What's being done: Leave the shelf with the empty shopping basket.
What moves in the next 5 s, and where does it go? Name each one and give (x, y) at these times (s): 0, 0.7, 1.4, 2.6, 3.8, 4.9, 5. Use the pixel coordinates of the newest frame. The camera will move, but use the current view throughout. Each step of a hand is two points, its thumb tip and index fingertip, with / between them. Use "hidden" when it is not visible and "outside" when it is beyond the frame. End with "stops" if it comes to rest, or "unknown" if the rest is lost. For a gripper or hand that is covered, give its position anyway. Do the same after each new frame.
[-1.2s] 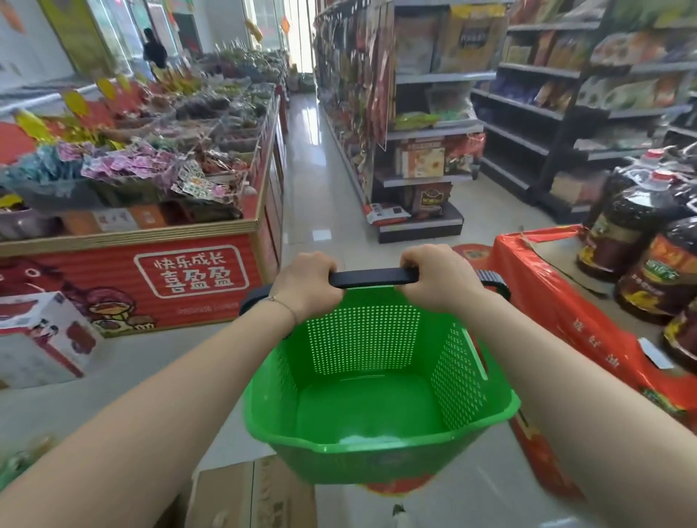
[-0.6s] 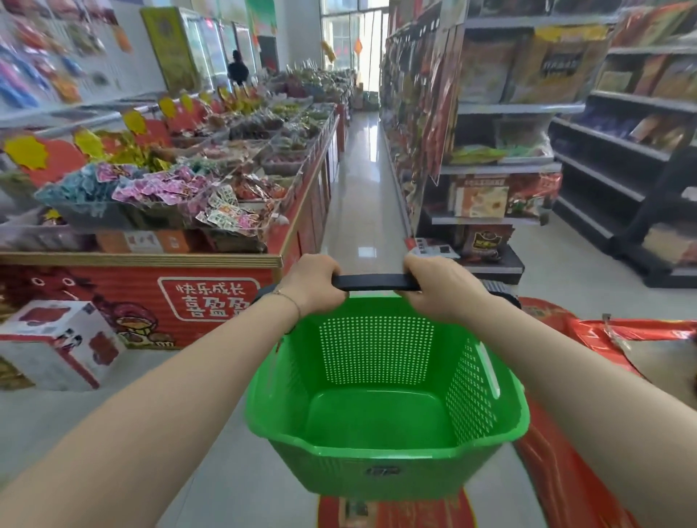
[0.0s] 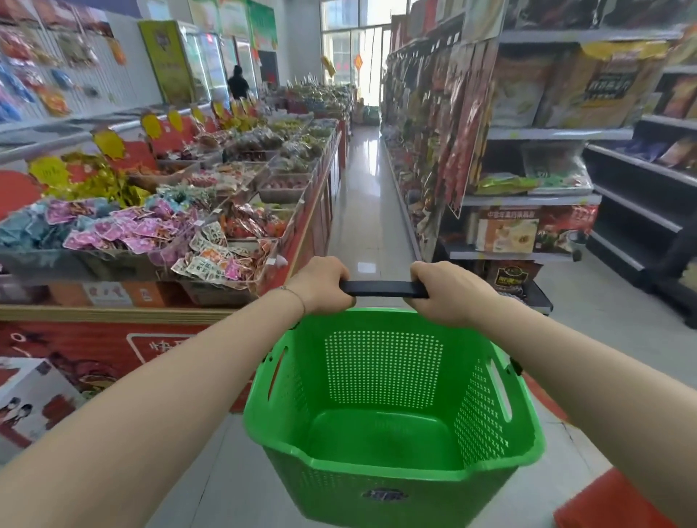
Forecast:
green plastic shopping basket: (390, 408) (384, 266) (374, 210) (374, 177) (366, 166) (367, 147) (367, 146)
left hand: (348, 294)/(342, 298) (359, 209)/(357, 209) (357, 183)/(353, 180) (362, 164)/(361, 163) (359, 161)/(357, 157) (362, 142)/(360, 139) (362, 142)/(360, 139)
right hand: (405, 295)/(420, 290) (393, 208)/(400, 205) (381, 179)/(384, 175) (380, 165)/(381, 163) (374, 160)/(374, 159) (374, 143)/(375, 142) (374, 142)/(375, 141)

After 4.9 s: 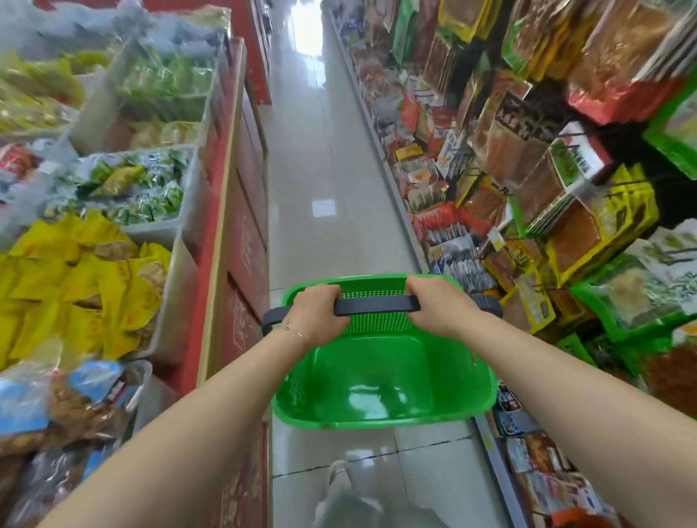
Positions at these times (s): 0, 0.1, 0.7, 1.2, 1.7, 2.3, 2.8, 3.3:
green plastic shopping basket: (381, 357) (377, 333) (369, 235) (356, 201) (346, 202) (343, 222) stops
left hand: (343, 311)/(335, 310) (341, 293)/(333, 290) (342, 215)/(337, 211) (334, 195)/(329, 192) (328, 203)/(324, 201) (330, 223)/(327, 223) (331, 231)/(327, 232) (333, 230)/(330, 232)
right hand: (412, 308)/(413, 300) (404, 290)/(407, 282) (387, 213)/(390, 206) (371, 193)/(372, 187) (360, 200)/(362, 195) (357, 222)/(358, 219) (357, 229)/(356, 225) (358, 228)/(357, 225)

